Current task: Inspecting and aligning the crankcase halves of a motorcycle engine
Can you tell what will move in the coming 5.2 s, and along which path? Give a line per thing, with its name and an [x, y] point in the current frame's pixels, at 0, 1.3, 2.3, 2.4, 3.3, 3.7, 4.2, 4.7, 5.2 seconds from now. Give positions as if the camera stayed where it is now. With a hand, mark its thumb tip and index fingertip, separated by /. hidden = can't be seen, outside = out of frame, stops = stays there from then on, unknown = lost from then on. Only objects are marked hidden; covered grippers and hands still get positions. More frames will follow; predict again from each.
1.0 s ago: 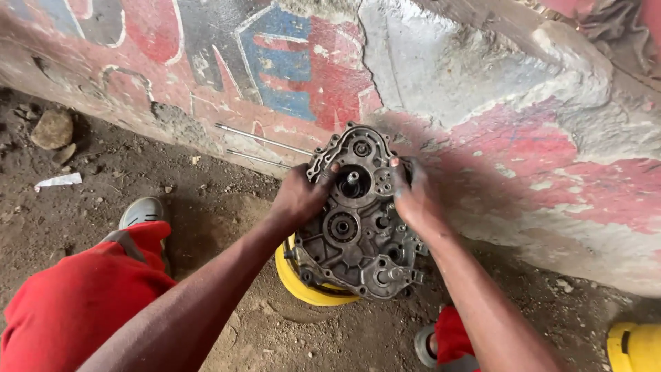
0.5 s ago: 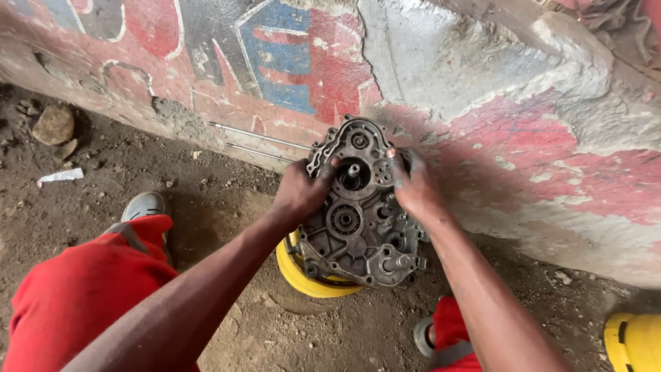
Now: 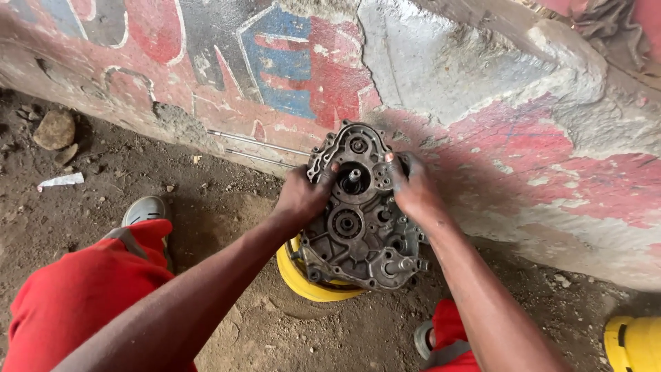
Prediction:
left hand: [340, 171]/[324, 197] [345, 169]/[330, 190] [340, 184]/[327, 196] [338, 182]/[326, 196] [351, 171]/[328, 194] [350, 166]/[325, 186] [350, 166]/[326, 185] [355, 167]/[330, 191] [336, 152]/[317, 177]
right hand: [391, 156]/[393, 168] [384, 117]/[393, 129] [395, 174]/[417, 175] [406, 168]/[408, 167] [408, 171]/[409, 173] [407, 170]/[407, 172] [408, 172]/[407, 172] [414, 142]/[422, 137] [383, 118]/[402, 125]

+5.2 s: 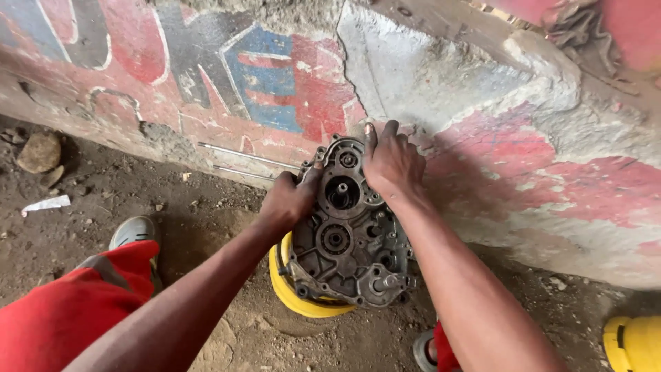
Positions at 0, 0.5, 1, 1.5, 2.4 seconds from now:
left hand: [323, 167]/[306, 191] [317, 171]/[312, 181] [329, 162]/[310, 185] [328, 165]/[313, 189] [332, 239]/[314, 197]
right hand: [368, 131]/[388, 137] [377, 124]/[402, 120] [363, 134]/[389, 134] [371, 182]/[389, 158] [397, 197]/[387, 198]

